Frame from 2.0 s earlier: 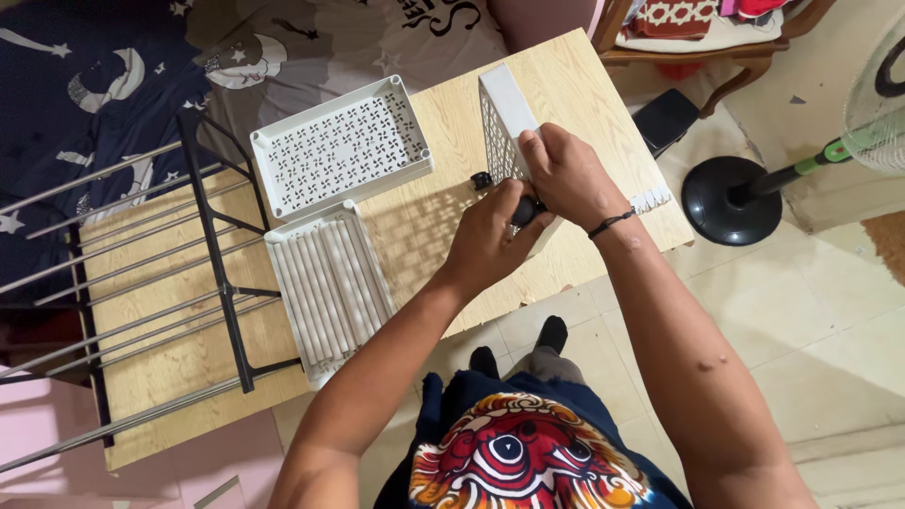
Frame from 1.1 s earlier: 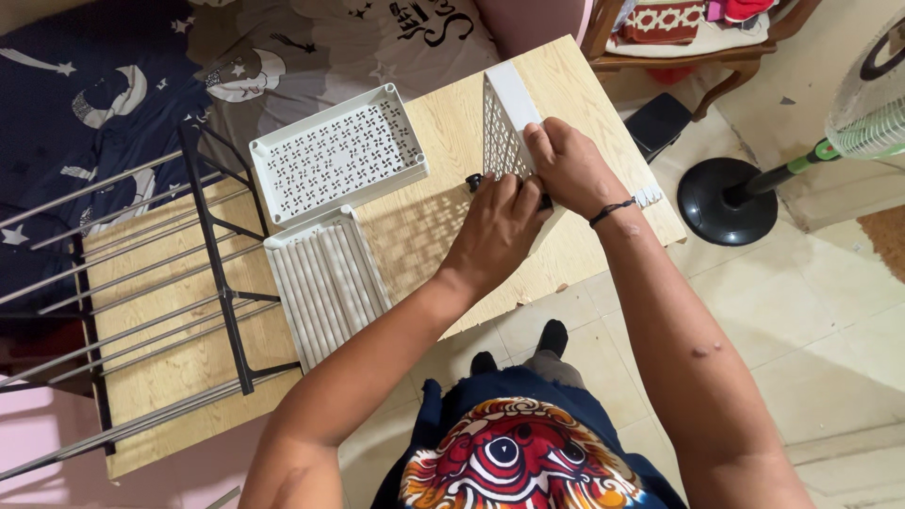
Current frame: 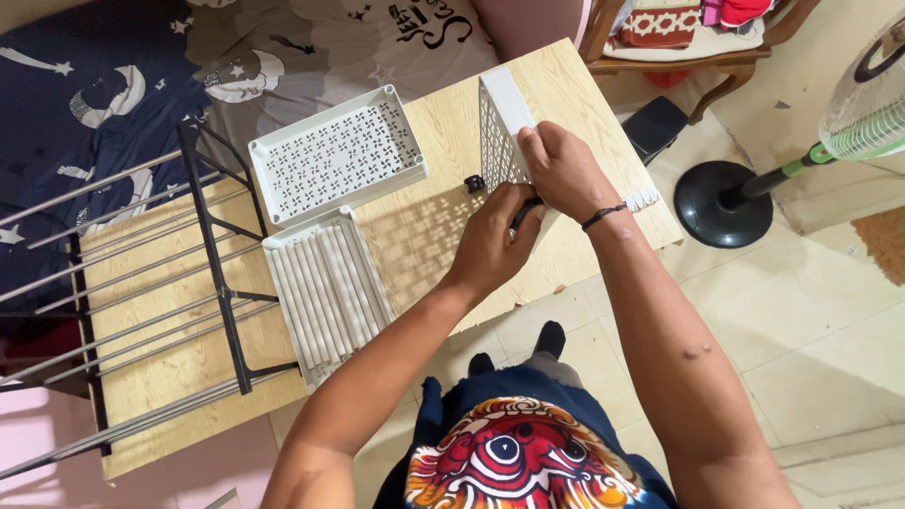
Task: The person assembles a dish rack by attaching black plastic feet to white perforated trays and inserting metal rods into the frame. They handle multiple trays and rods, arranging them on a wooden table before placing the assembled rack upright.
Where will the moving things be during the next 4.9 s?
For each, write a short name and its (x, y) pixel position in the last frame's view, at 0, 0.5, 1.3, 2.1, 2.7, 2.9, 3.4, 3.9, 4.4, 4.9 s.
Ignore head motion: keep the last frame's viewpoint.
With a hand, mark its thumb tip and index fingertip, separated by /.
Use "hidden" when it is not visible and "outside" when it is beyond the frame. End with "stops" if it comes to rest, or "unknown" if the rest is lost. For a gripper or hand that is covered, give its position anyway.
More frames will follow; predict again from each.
white perforated tray: (509, 146) (546, 154) (553, 203) (528, 238) (509, 245) (501, 243) (474, 219) (458, 206) (467, 187) (494, 154)
black caster wheel: (526, 211) (504, 258) (323, 363) (329, 370) (338, 372) stops
black caster wheel: hidden hidden (399, 284) (399, 284) (399, 284) (399, 284) (399, 284) (475, 239) (490, 248) (488, 232)
left hand: (540, 210)/(536, 201) (515, 256)/(511, 253) (336, 365)/(320, 350) (335, 372)/(323, 368) (427, 303)/(402, 287) (415, 293)/(394, 274) (420, 267)/(402, 240) (456, 265)/(443, 228) (451, 205)/(436, 210) (476, 154)/(465, 173)
right hand: (525, 130)/(539, 160) (593, 109)/(600, 127) (614, 180)/(611, 178) (586, 227)/(584, 243) (580, 246)/(578, 259) (576, 248)/(574, 257) (535, 256)/(540, 240) (470, 259)/(466, 215) (474, 249)/(473, 237) (467, 238)/(470, 217)

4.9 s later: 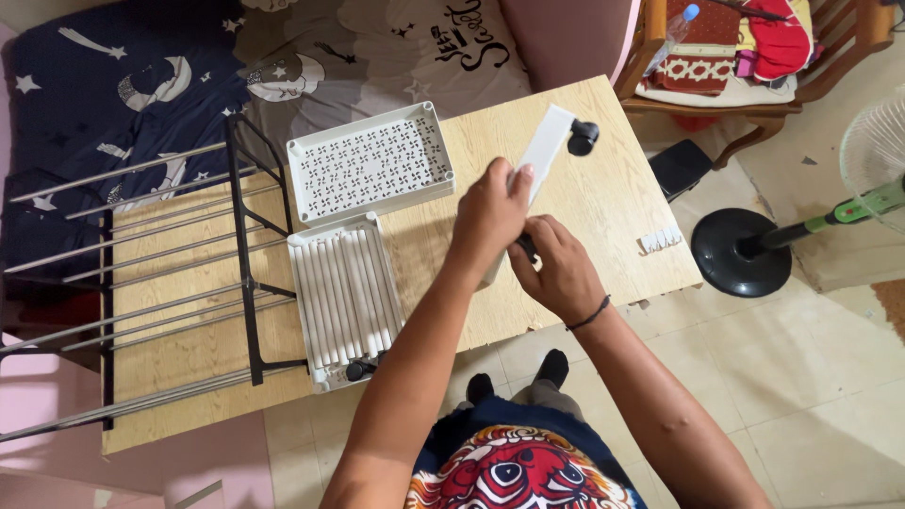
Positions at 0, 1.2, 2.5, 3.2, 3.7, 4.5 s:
white perforated tray: (534, 170) (480, 176) (525, 280) stops
black caster wheel: (527, 245) (565, 256) (488, 308) (326, 373) (302, 377) (293, 382)
left hand: (528, 166)/(513, 184) (479, 155)/(453, 123) (448, 297)/(441, 285) (312, 387)/(300, 374) (299, 391)/(284, 382) (300, 390)/(284, 381)
right hand: (511, 247)/(517, 226) (546, 257)/(551, 251) (482, 319)/(489, 297) (325, 383)/(317, 362) (307, 373)/(280, 372) (336, 354)/(310, 349)

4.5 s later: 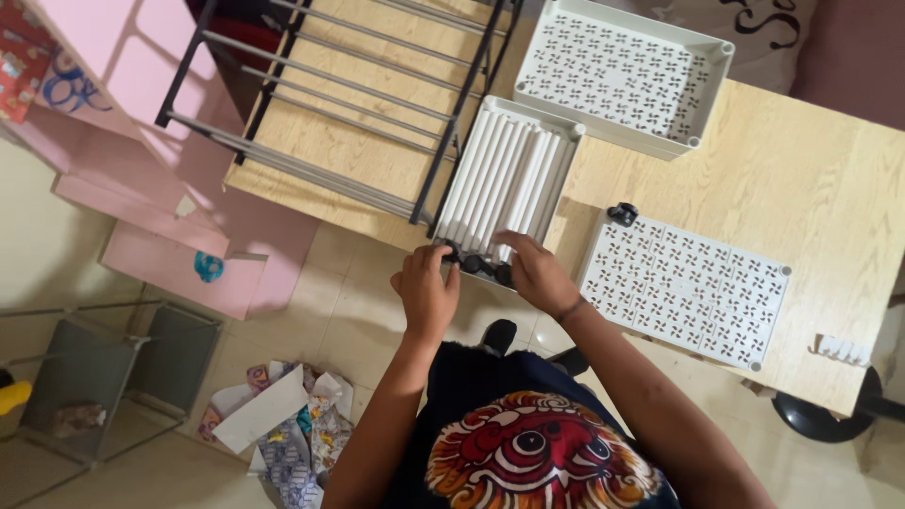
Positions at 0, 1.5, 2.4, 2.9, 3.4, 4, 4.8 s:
white perforated tray: (684, 291) (697, 255) (708, 273) (701, 271) stops
black caster wheel: (447, 253) (487, 250) stops
black caster wheel: (622, 213) (628, 214) (632, 196) (627, 190) (630, 188) (637, 190) (631, 184)
left hand: (455, 266)/(447, 250) (675, 218)/(677, 197) (668, 199)/(654, 192) (662, 184)/(653, 190) (660, 186)/(648, 193) (668, 184)/(651, 191) (663, 178)/(647, 198)
right hand: (515, 257)/(496, 238) (776, 280)/(807, 249) (660, 171)/(674, 191) (673, 159)/(673, 189) (674, 157)/(673, 188) (676, 158)/(676, 190) (681, 156)/(680, 192)

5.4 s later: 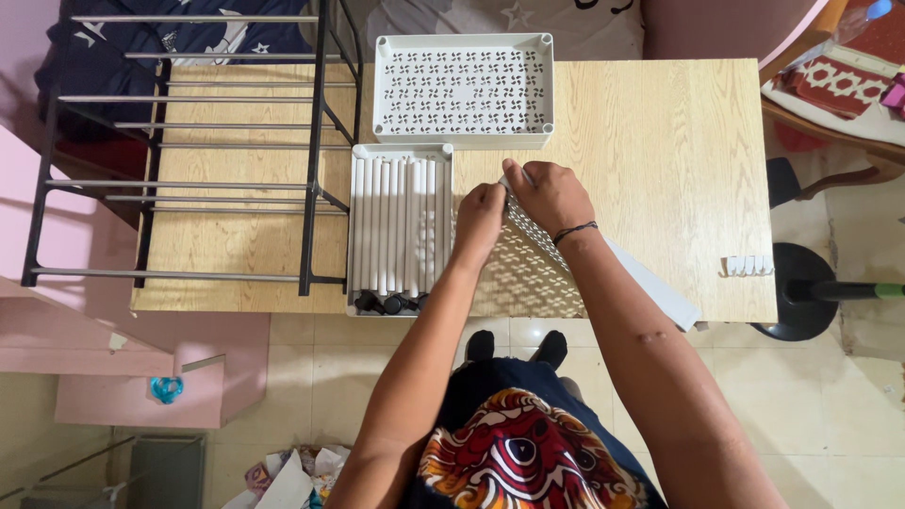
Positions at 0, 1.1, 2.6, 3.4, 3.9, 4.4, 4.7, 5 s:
white perforated tray: (593, 254) (565, 258) (569, 293) (525, 264) (505, 238) (503, 229) stops
left hand: (499, 184)/(505, 200) (382, 295)/(366, 287) (451, 318)/(441, 274) (481, 347)/(468, 341) (474, 327)/(467, 327) (452, 278)/(434, 253) (458, 266)/(446, 240) (452, 266)/(449, 239)
right hand: (509, 161)/(525, 187) (507, 159)/(528, 188) (514, 371)/(557, 353) (567, 358)/(568, 338) (554, 329)/(549, 313) (534, 329)/(551, 270) (525, 319)/(558, 259) (524, 319)/(559, 259)

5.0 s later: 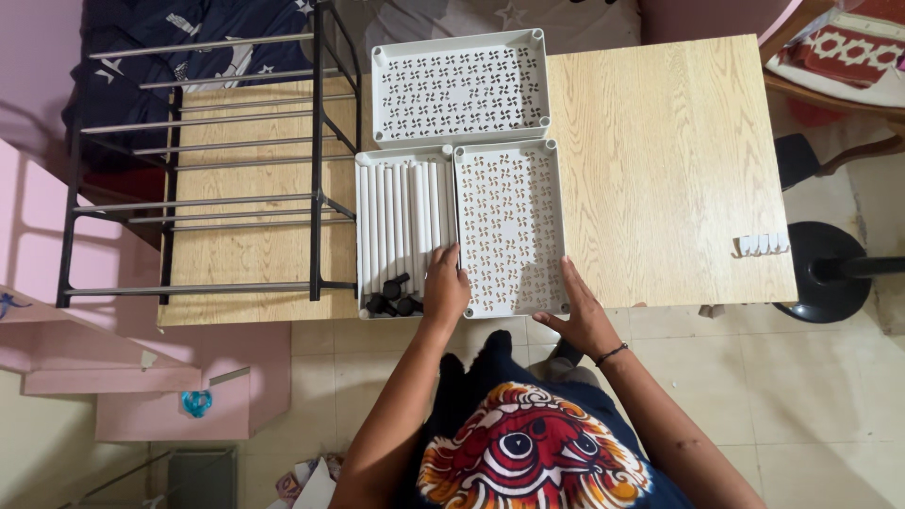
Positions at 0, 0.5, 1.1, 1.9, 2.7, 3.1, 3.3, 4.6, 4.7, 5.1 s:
white perforated tray: (511, 229) (508, 228) (509, 232) (478, 205) stops
black rack with metal rods: (215, 173) (215, 173) (215, 173) (215, 173) (215, 173) (215, 173) (215, 173) (133, 115) (126, 102) (256, 88)
left hand: (461, 269)/(456, 243) (461, 270)/(454, 245) (462, 272)/(446, 241) (391, 334)/(367, 313) (323, 360)/(292, 348) (213, 319)/(177, 312) (168, 279)/(129, 273) outside outside (90, 232)/(106, 220)
right hand: (535, 318)/(566, 256) (535, 318)/(565, 255) (534, 320)/(569, 256) (450, 325)/(451, 264) (399, 328)/(382, 270) (285, 299)/(272, 245) (237, 270)/(222, 214) (278, 199)/(272, 140) (286, 191)/(281, 129) (420, 172)/(430, 115)

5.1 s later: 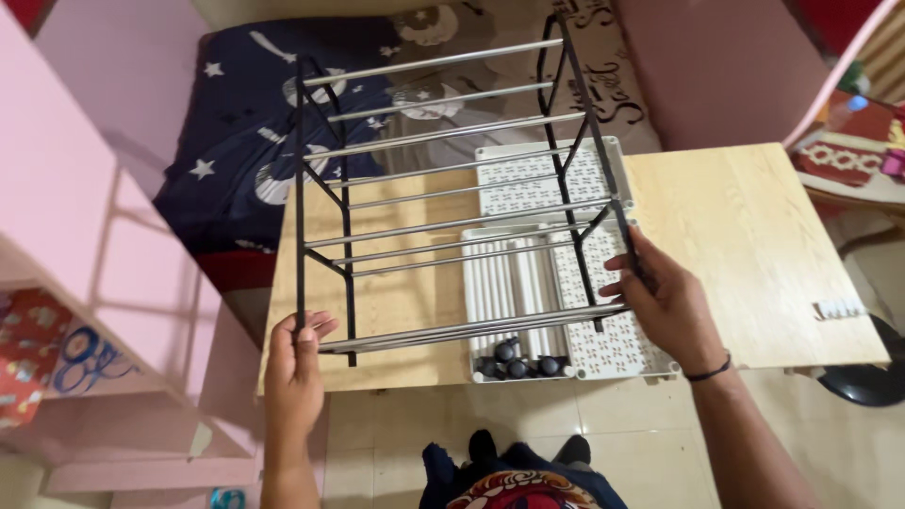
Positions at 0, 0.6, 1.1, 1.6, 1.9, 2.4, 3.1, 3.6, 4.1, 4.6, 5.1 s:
black rack with metal rods: (452, 205) (706, 163) (848, 147) (849, 138) (836, 143) (815, 163) (834, 174) (859, 180) stops
bunch of small white hooks: (839, 310) (839, 310) (839, 310) (839, 310) (839, 310) (839, 310) (839, 310) (839, 310) (866, 347) (852, 346) (842, 349)
left hand: (307, 329)/(315, 318) (578, 300)/(572, 283) (765, 270)/(739, 260) (781, 261)/(749, 248) (771, 263)/(744, 250) (743, 251)/(718, 246) (741, 257)/(711, 245) outside (885, 363)/(877, 324) (880, 357)/(873, 325) (876, 357)/(869, 330)
right hand: (625, 275)/(630, 227) outside outside outside outside outside outside outside outside (903, 354)/(891, 326) (893, 356)/(885, 328)

